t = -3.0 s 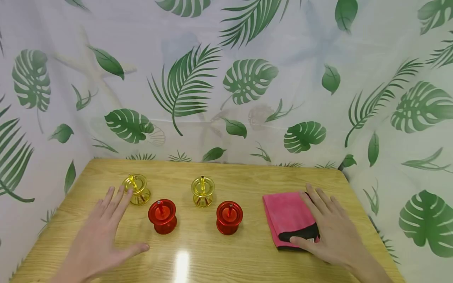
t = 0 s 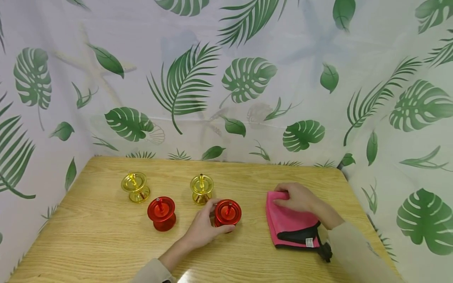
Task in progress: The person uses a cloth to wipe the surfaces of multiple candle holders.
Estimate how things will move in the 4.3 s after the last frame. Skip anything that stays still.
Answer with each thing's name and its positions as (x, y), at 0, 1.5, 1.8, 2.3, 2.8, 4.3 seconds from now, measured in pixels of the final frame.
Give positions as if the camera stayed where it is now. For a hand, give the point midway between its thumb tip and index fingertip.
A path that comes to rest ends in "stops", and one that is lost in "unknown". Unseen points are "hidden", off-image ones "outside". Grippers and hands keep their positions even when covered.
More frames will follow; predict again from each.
pink cloth with black trim: (293, 221) (278, 213) (272, 217) (267, 222) (262, 225) (266, 235)
left hand: (236, 207) (241, 206) (244, 206) (245, 206) (246, 208) (246, 212)
right hand: (277, 195) (281, 188) (273, 191) (258, 195) (247, 204) (250, 211)

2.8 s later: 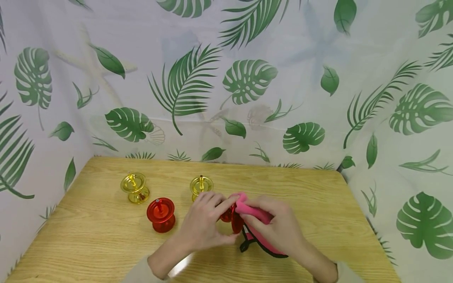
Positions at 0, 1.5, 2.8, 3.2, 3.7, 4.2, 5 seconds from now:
pink cloth with black trim: (263, 227) (266, 237) (268, 239) (269, 234) (261, 239) (263, 241) (262, 246)
right hand: (247, 206) (250, 213) (258, 213) (268, 209) (255, 211) (253, 214) (248, 217)

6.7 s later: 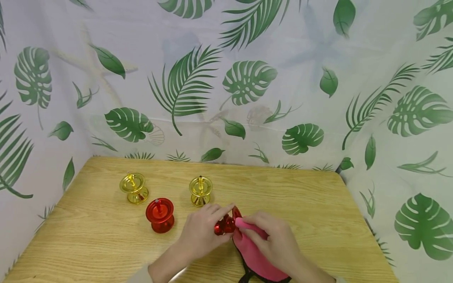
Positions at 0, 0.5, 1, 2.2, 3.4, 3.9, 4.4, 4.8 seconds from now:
pink cloth with black trim: (258, 252) (262, 243) (265, 238) (265, 237) (258, 242) (264, 244) (272, 238) (270, 230)
red candle holder: (229, 224) (230, 225) (230, 219) (238, 218) (232, 214) (228, 207) (236, 218) (239, 228)
left hand: (240, 213) (240, 214) (240, 205) (244, 203) (241, 200) (239, 202) (242, 211) (245, 221)
right hand: (245, 220) (255, 223) (266, 216) (262, 209) (255, 213) (265, 213) (275, 203) (268, 198)

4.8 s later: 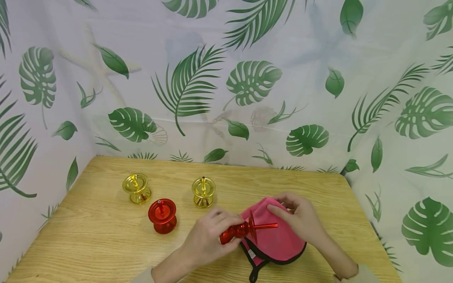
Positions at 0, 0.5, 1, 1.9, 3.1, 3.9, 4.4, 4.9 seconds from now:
pink cloth with black trim: (274, 233) (271, 233) (259, 225) (257, 218) (254, 221) (271, 231) (263, 237) (265, 240)
red candle holder: (242, 230) (243, 234) (240, 235) (239, 232) (240, 236) (238, 227) (239, 213) (242, 220)
left hand: (248, 223) (248, 227) (245, 226) (247, 224) (247, 228) (245, 221) (248, 208) (248, 206)
right hand: (271, 200) (260, 206) (257, 218) (260, 231) (260, 230) (277, 202) (276, 205) (276, 207)

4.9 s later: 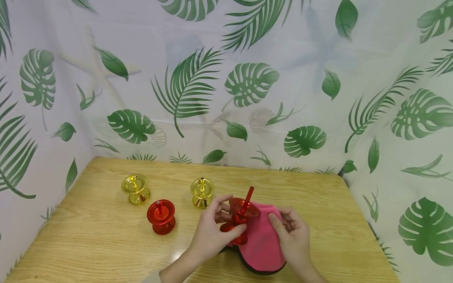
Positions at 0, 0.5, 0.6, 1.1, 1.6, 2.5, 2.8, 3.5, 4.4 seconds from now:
pink cloth with black trim: (263, 239) (261, 238) (261, 238) (261, 231) (263, 238) (263, 230) (262, 223) (267, 243) (290, 238)
right hand: (274, 207) (266, 207) (264, 208) (256, 214) (264, 208) (260, 214) (255, 223) (265, 213) (294, 203)

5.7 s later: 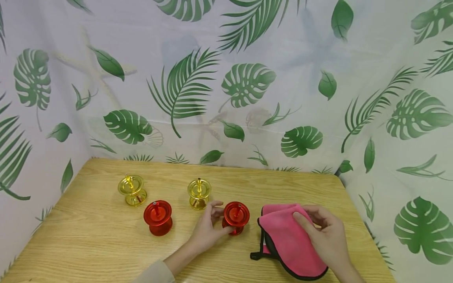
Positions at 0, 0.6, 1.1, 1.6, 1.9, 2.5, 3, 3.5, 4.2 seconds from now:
pink cloth with black trim: (292, 240) (291, 240) (289, 240) (290, 239) (291, 238) (295, 233) (285, 241) (280, 251) (259, 233)
gold candle holder: (199, 193) (199, 193) (199, 193) (199, 193) (200, 194) (209, 194) (231, 213) (242, 227) (240, 231)
left hand: (235, 208) (210, 201) (208, 188) (210, 186) (213, 187) (223, 187) (245, 206) (256, 222) (256, 227)
right hand: (296, 204) (295, 205) (295, 204) (295, 204) (296, 203) (301, 198) (282, 204) (266, 211) (254, 230)

